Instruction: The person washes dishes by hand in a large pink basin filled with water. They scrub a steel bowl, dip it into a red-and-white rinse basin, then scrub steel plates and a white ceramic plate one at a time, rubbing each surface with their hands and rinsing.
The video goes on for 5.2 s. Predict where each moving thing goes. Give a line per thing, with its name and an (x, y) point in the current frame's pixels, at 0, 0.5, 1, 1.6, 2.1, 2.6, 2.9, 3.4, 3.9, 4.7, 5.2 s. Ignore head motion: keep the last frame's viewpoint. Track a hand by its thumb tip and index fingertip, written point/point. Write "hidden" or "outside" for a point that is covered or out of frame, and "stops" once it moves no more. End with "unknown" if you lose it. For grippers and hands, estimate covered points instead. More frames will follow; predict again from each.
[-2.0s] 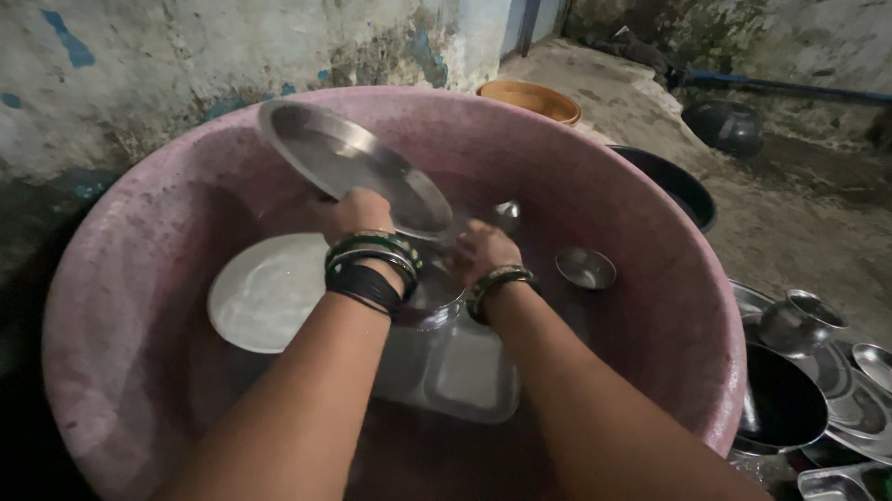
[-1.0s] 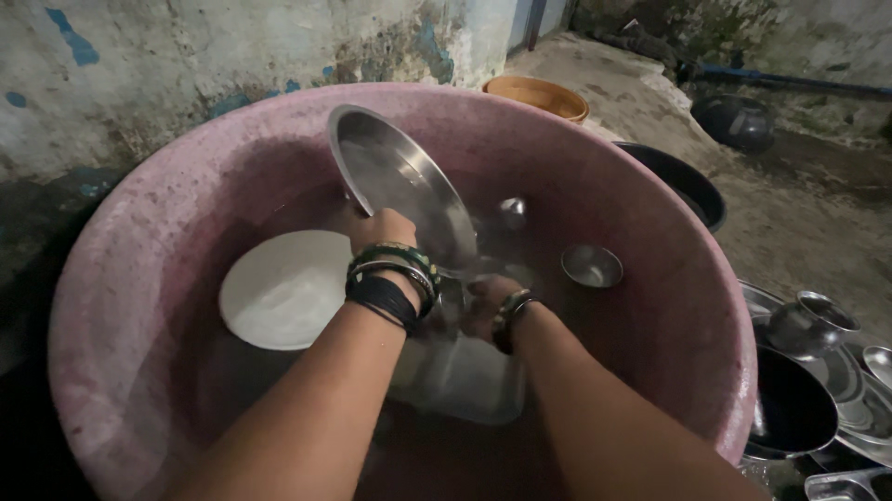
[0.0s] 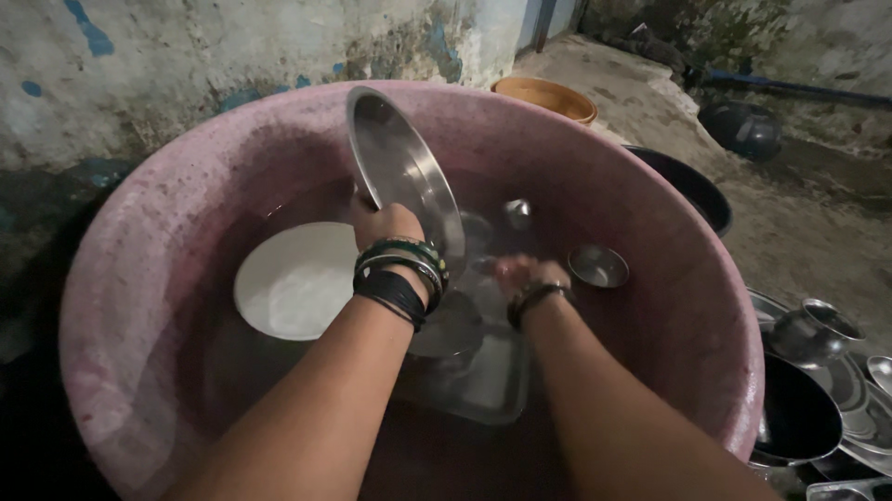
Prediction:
round steel plate: (406, 184) (388, 180) (393, 187) (392, 205) (420, 139) (421, 168) (408, 190) (388, 208) (424, 206) (378, 219) (411, 177)
left hand: (386, 200)/(377, 184) (337, 168)/(348, 184) (357, 174)/(356, 179) (341, 188)/(362, 204) (339, 148)/(359, 160) (315, 167)/(357, 183) (319, 166)/(353, 189) (312, 204)/(348, 220) (317, 206)/(342, 225) (474, 193)/(482, 165) (330, 142)/(307, 147)
right hand: (519, 257)/(517, 253) (428, 244)/(425, 236) (508, 302)/(513, 296) (425, 230)/(426, 231) (525, 142)/(493, 151) (520, 221)/(475, 215) (483, 251)/(474, 256) (404, 195)/(376, 179) (462, 199)/(495, 162) (506, 133)/(472, 171) (487, 135)/(489, 161)

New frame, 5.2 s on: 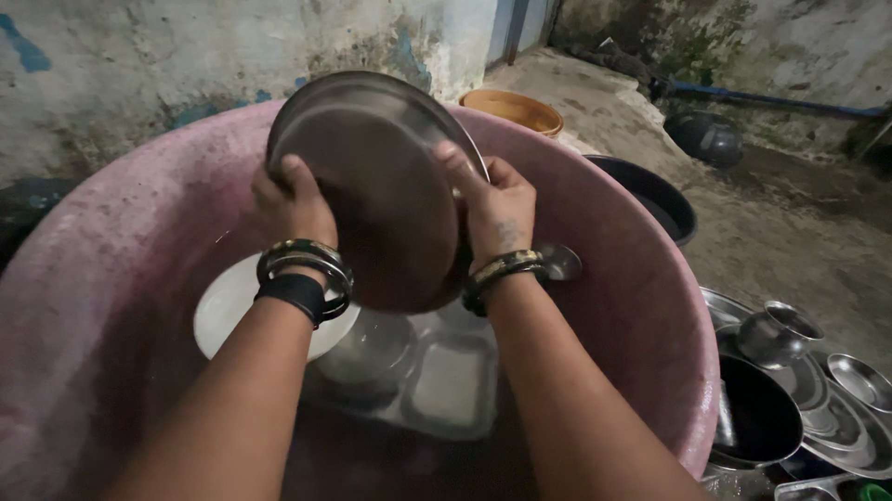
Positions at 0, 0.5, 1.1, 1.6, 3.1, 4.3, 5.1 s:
round steel plate: (376, 191) (374, 252) (400, 256) (413, 201) (397, 191) (420, 203) (413, 195)
left hand: (293, 157)/(270, 162) (308, 245)/(303, 251) (322, 260)/(323, 279) (335, 213)/(349, 236) (315, 207)/(312, 227) (327, 213)/(344, 228) (323, 202)/(332, 214)
right hand: (448, 148)/(453, 174) (373, 283)/(387, 264) (395, 293)/(383, 289) (388, 267)/(365, 268) (403, 261)/(363, 256) (382, 258)/(358, 246) (389, 261)/(361, 252)

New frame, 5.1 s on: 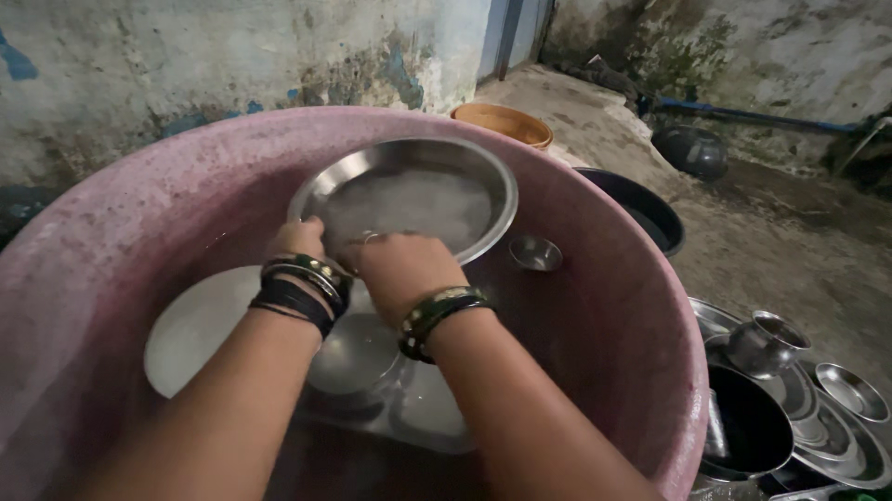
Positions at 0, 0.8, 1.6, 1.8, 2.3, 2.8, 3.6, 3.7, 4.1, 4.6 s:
round steel plate: (404, 206) (410, 191) (408, 199) (402, 204) (364, 212) (319, 193) (305, 204) (305, 207) (319, 196) (318, 235)
left hand: (314, 213)/(323, 225) (325, 216)/(341, 222) (319, 211)/(328, 226) (318, 206)/(328, 214) (288, 203)/(284, 219) (263, 141)/(294, 162) (201, 214)/(235, 221) (198, 207)/(238, 214) (210, 193)/(246, 191) (255, 238)/(260, 254)
right hand: (379, 271)/(351, 263) (367, 262)/(345, 248) (364, 262)/(337, 246) (387, 267)/(358, 256) (354, 293)/(307, 240) (350, 262)/(348, 241) (405, 280)/(395, 288) (421, 284)/(409, 289) (442, 301)/(429, 299) (362, 211)/(348, 210)

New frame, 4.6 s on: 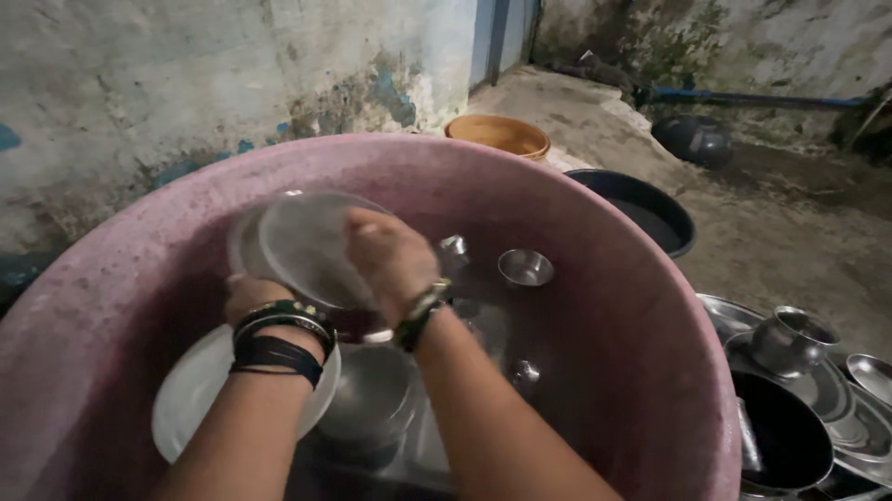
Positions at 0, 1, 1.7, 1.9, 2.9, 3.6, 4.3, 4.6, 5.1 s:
round steel plate: (321, 264) (344, 222) (296, 249) (297, 254) (301, 264) (315, 294) (383, 447) (426, 497) outside
left hand: (257, 274)/(264, 288) (175, 209)/(197, 202) (252, 242)/(211, 204) (263, 235)/(220, 190) (242, 233)/(224, 217) (302, 198)/(267, 166) (360, 353)/(333, 332) (339, 399)/(313, 401) (289, 461)/(283, 453)
right hand: (361, 240)/(347, 241) (493, 218)/(444, 230) (452, 294)/(442, 297) (456, 312)/(446, 317) (367, 291)/(381, 307) (361, 348)/(365, 331) (379, 369)/(385, 362) (363, 396)/(366, 371) (333, 404)/(352, 396)

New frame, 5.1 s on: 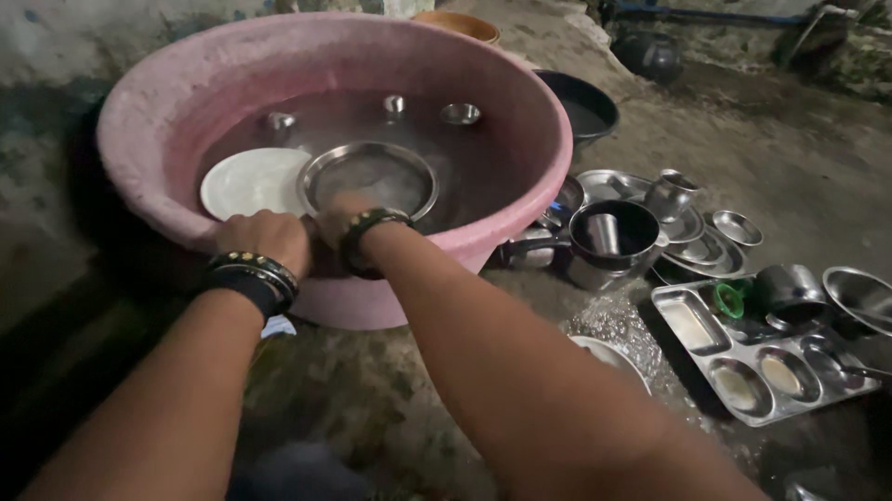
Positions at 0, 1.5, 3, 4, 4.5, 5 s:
round steel plate: (368, 185) (368, 185) (368, 185) (365, 145) (410, 157) (369, 118)
large pink basin: (334, 143) (330, 186) (333, 212) stops
left hand: (294, 241)/(289, 244) (343, 281)/(338, 289) (348, 209)/(335, 177) (276, 153)/(277, 175) (315, 165)/(326, 214) (268, 156)/(290, 180)
right hand: (322, 219)/(336, 221) (384, 286)/(393, 281) (336, 341)/(325, 276) (324, 259)/(305, 226) (346, 195)/(350, 167) (359, 198)/(403, 166)

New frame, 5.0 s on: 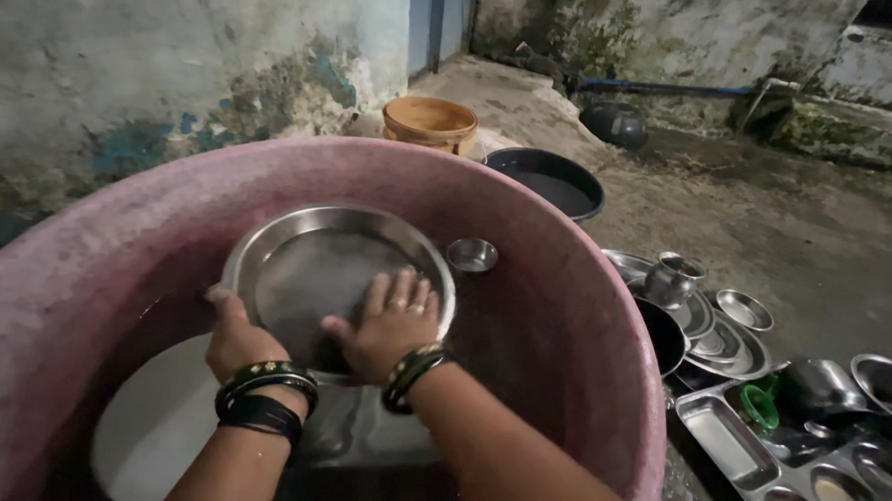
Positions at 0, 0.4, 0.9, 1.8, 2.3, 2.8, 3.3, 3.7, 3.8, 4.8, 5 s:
round steel plate: (339, 289) (328, 288) (292, 291) (336, 282) (350, 317) (282, 344) (295, 329) (289, 291) (292, 292) (287, 310) (274, 305)
left hand: (214, 287)/(245, 302) (203, 314)/(240, 323) (275, 333)/(292, 323) (198, 328)/(217, 319) (218, 309)/(234, 303) (347, 270)/(341, 257) (354, 305)/(359, 279) (168, 256)/(159, 265) (174, 277)/(171, 301) (290, 236)/(237, 237) (308, 228)/(255, 229)
right hand: (330, 320)/(382, 273) (334, 385)/(311, 352) (323, 270)/(321, 272) (423, 247)/(406, 241) (411, 266)/(403, 267) (346, 267)/(341, 271) (366, 229)/(344, 258) (352, 220)/(338, 256) (370, 219)/(347, 250) (348, 256)/(343, 274) (351, 253)/(348, 275)

